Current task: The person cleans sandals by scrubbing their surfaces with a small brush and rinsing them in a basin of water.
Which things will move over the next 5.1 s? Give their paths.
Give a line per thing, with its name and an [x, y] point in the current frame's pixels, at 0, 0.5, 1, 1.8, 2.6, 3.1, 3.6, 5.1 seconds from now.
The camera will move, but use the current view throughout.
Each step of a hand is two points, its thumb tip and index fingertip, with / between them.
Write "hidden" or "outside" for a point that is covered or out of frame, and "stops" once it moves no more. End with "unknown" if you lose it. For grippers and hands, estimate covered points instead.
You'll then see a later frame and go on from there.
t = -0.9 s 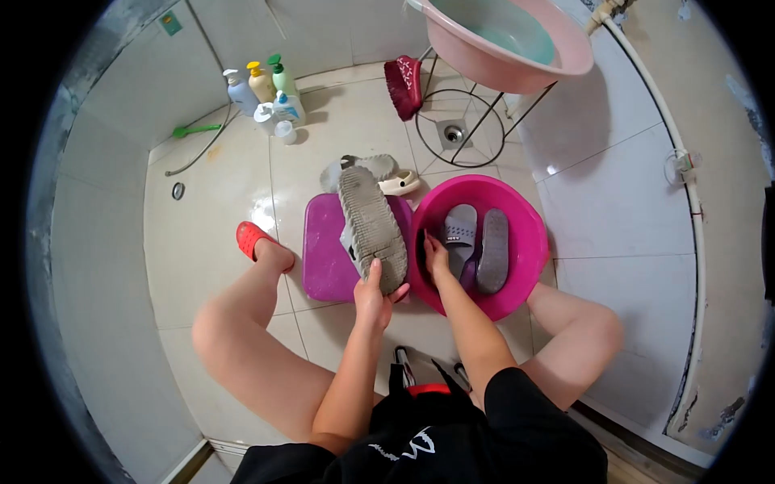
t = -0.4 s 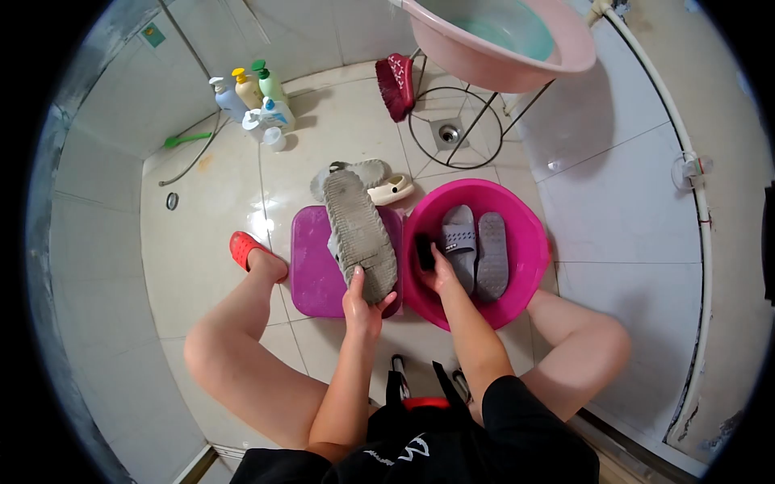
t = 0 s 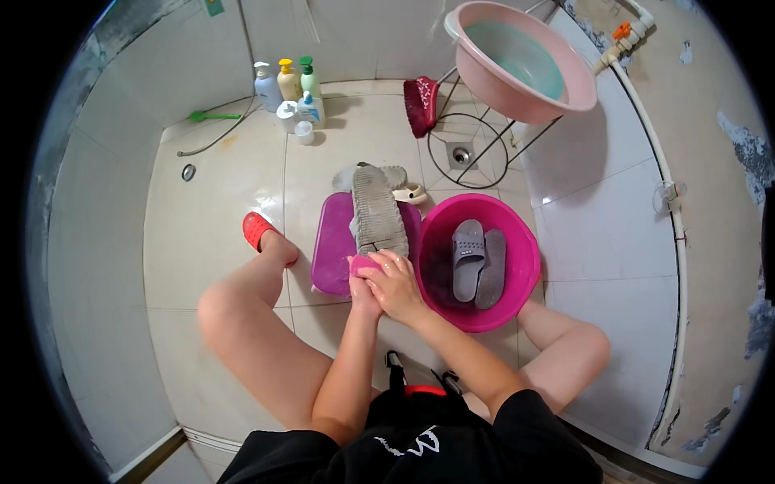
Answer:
grey sandal: [378, 215] [378, 224] [375, 220] [367, 247] [375, 235] stops
small pink scrub brush: [367, 265] [406, 230] [368, 273] [383, 197] [394, 192] [370, 224] [404, 190] [400, 189]
left hand: [348, 258]/[379, 251] [352, 250]/[380, 239] [350, 254]/[375, 249] [344, 259]/[340, 270] [394, 270]/[359, 240] [392, 276]/[359, 243] [389, 280]/[361, 243] [390, 281]/[365, 241]
right hand: [370, 281]/[365, 268] [407, 239]/[404, 226] [376, 288]/[368, 275] [383, 208]/[374, 194] [395, 202]/[388, 188] [377, 237]/[362, 223] [402, 203]/[397, 187] [398, 200]/[392, 185]

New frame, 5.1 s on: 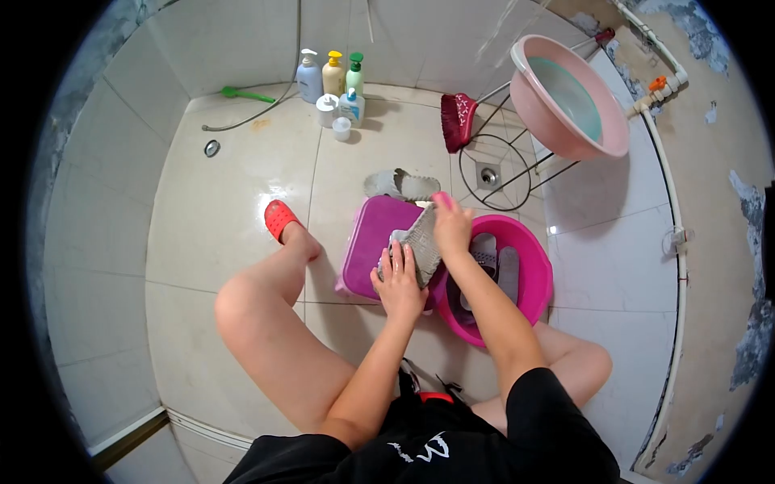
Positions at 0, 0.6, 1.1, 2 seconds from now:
grey sandal: [419, 244] [426, 241] [428, 258] [424, 265]
small pink scrub brush: [443, 202] [432, 263] [438, 245] [439, 235]
left hand: [423, 289]/[407, 248] [429, 288]/[420, 249] [429, 288]/[424, 265] [407, 256]/[413, 253]
right hand: [441, 213]/[436, 197] [431, 279]/[430, 260] [440, 260]/[435, 242] [438, 251]/[436, 232]

